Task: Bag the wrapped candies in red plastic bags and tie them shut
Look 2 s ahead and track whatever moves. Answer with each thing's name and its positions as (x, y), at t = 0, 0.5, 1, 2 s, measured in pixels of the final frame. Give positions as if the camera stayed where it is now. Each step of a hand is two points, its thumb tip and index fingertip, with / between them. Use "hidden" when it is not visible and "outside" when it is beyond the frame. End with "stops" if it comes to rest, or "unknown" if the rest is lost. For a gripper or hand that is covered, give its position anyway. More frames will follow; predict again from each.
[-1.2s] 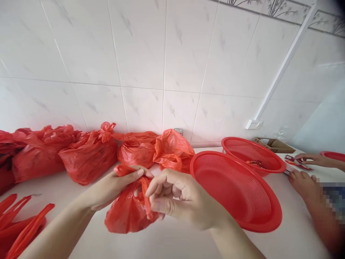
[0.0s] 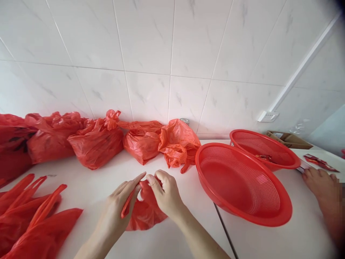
red plastic bag of candies: (144, 207) (142, 206) (147, 200) (142, 207)
left hand: (136, 188)/(142, 178) (125, 199)/(130, 199) (126, 200)/(132, 199) (112, 197)/(111, 190)
right hand: (153, 175)/(160, 186) (160, 175)/(160, 181) (163, 175)/(162, 179) (167, 175)/(166, 176)

